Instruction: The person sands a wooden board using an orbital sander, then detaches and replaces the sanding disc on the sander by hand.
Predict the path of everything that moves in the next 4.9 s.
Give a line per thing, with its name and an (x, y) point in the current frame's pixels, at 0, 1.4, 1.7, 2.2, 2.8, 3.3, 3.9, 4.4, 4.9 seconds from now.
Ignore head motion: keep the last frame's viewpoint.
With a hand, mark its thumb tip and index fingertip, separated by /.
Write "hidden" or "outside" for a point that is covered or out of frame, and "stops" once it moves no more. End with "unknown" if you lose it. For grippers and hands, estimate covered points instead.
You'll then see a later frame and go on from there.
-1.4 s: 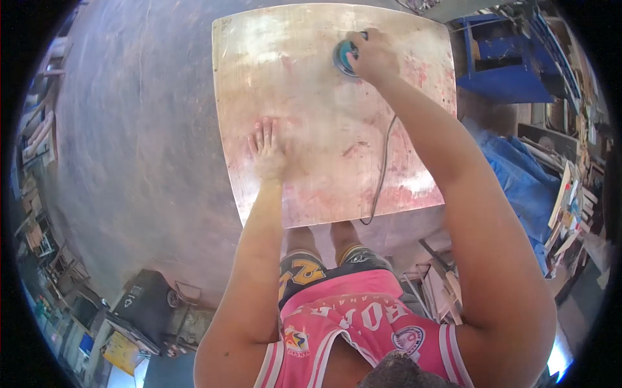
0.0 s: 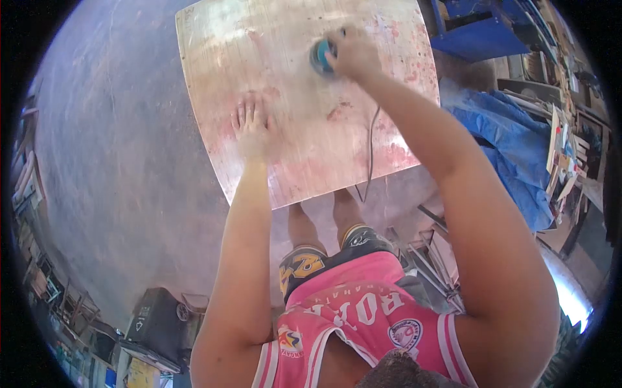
teal orbital sander: (328, 54) (232, 93) (203, 137) (239, 198) (364, 168) (433, 154) (403, 146) (273, 193) (246, 204)
left hand: (270, 117)/(260, 98) (225, 175)/(200, 172) (242, 185)/(203, 180) (257, 201)/(235, 186) (368, 176)/(353, 155) (427, 155)/(430, 140) (400, 146)/(395, 129) (290, 177)/(274, 165) (271, 199)/(253, 187)
right hand: (330, 52)/(328, 37) (226, 85)/(216, 77) (204, 142)/(194, 130) (231, 231)/(222, 222) (359, 191)/(357, 177) (435, 163)/(439, 152) (406, 156)/(408, 140) (280, 213)/(261, 204) (248, 228)/(229, 214)

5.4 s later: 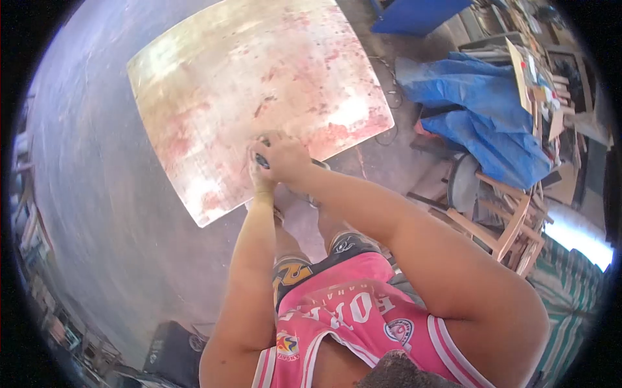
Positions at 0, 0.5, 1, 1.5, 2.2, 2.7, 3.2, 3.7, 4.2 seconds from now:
teal orbital sander: (266, 151) (372, 97) (351, 19) (350, 33) outside outside outside outside outside
left hand: (287, 160)/(273, 141) (259, 102)/(233, 92) (252, 92)/(230, 81) (254, 89)/(230, 80) (251, 93)/(231, 81) (251, 94)/(231, 81) unknown
right hand: (262, 165)/(256, 148) (371, 101)/(377, 84) (350, 13)/(353, 2) (353, 34)/(353, 20) outside outside outside outside outside

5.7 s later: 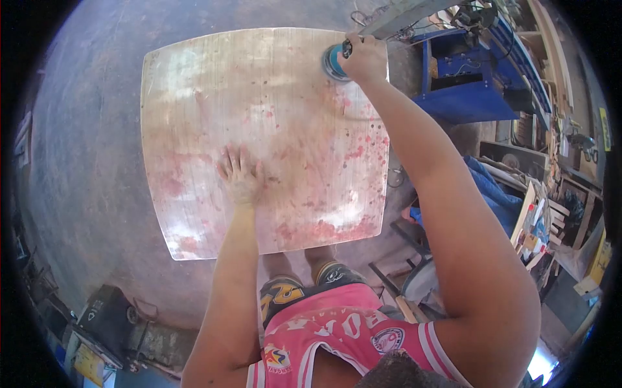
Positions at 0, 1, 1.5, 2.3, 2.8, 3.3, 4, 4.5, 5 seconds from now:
teal orbital sander: (339, 60) (332, 64) (312, 67) (297, 73) (257, 81) (250, 101) (246, 97) (308, 167) (392, 114)
right hand: (339, 53)/(348, 36) (333, 57)/(340, 41) (310, 65)/(316, 47) (297, 67)/(300, 48) (255, 76)/(254, 56) (250, 99)/(246, 80) (243, 96)/(240, 76) (309, 175)/(305, 163) (397, 118)/(403, 106)

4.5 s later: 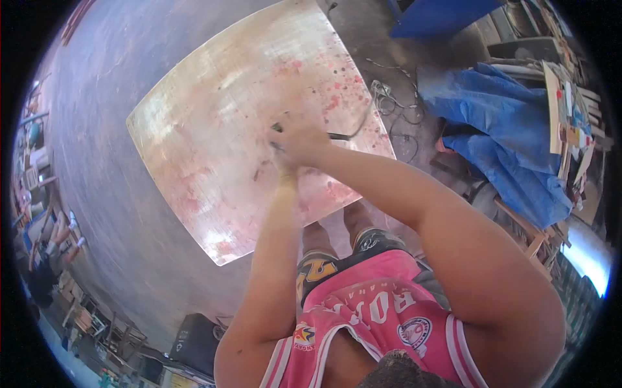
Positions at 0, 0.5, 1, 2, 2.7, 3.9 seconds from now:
teal orbital sander: (285, 139) (343, 51) (366, 111) (276, 162) (350, 196) (458, 199)
left hand: (308, 141)/(291, 127) (358, 66)/(351, 49) (372, 116)/(359, 99) (287, 164)/(275, 149) (349, 197)/(349, 181) (275, 279)/(259, 267)
right hand: (279, 146)/(271, 137) (343, 51)/(342, 37) (365, 119)/(360, 102) (267, 176)/(261, 162) (346, 208)/(347, 195) (469, 212)/(487, 189)

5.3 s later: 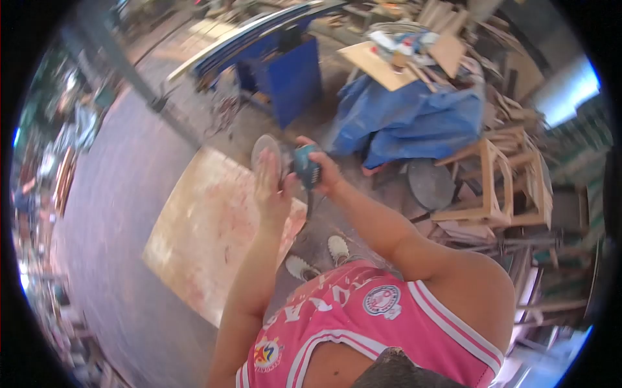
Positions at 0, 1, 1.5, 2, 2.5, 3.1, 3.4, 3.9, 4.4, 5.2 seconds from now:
teal orbital sander: (296, 165) (285, 158) (339, 107) (371, 87) (404, 85) (328, 69) (308, 60) (303, 63) (296, 61) (294, 30)
worn pinkish sanding disc: (265, 160) (255, 155) (319, 103) (352, 84) (298, 95) (240, 28) (228, 28) (235, 39) stops
yellow sanding disc: hidden hidden hidden hidden hidden (207, 56) (207, 56) (207, 56) (205, 61) (273, 19)
left hand: (292, 174)/(272, 154) (263, 160)/(250, 146) (306, 106)/(310, 102) (334, 82)/(341, 78) (285, 91)/(285, 90) (234, 29)/(232, 30) (231, 27)/(228, 28) (216, 44)/(210, 44) (204, 74)/(196, 68) (275, 27)/(268, 30)
right hand: (312, 154)/(301, 138) (298, 152)/(303, 142) (352, 108)/(356, 95) (385, 90)/(388, 70) (412, 91)/(417, 72) (336, 72)/(336, 57) (314, 62)/(313, 49) (309, 65)/(308, 52) (303, 62)/(302, 49) (303, 20)/(302, 21)

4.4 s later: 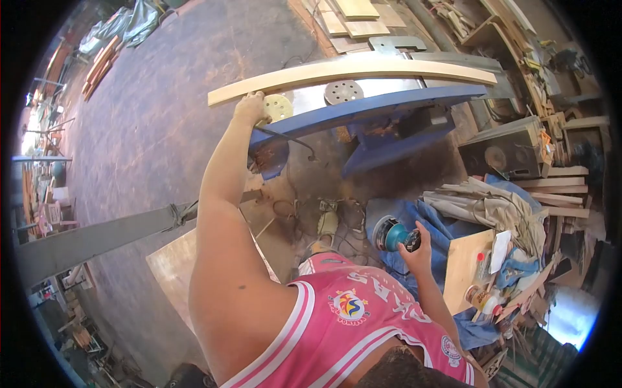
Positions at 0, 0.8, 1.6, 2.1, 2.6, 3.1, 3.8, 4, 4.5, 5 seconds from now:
teal orbital sander: (396, 236) (432, 220) (381, 235) (370, 267) (372, 284) (365, 289) (372, 276) (373, 275) (369, 274) (372, 280)
yellow sanding disc: (276, 109) (424, 192) (380, 211) (379, 239) (400, 262) (392, 278) (406, 268) (406, 266) (402, 264) (407, 259)
left hand: (268, 122)/(261, 96) (414, 197)/(402, 174) (356, 231)/(379, 196) (351, 257)/(380, 228) (357, 286)/(391, 230) (355, 301)/(390, 237) stops
right hand: (401, 247)/(417, 222) (455, 230)/(458, 197) (419, 230)/(390, 220) (391, 221)/(385, 222) (423, 251)/(421, 244) (414, 275)/(417, 268) (428, 269)/(429, 263) (428, 267)/(428, 262) (423, 267)/(424, 260) (430, 265)/(429, 257)

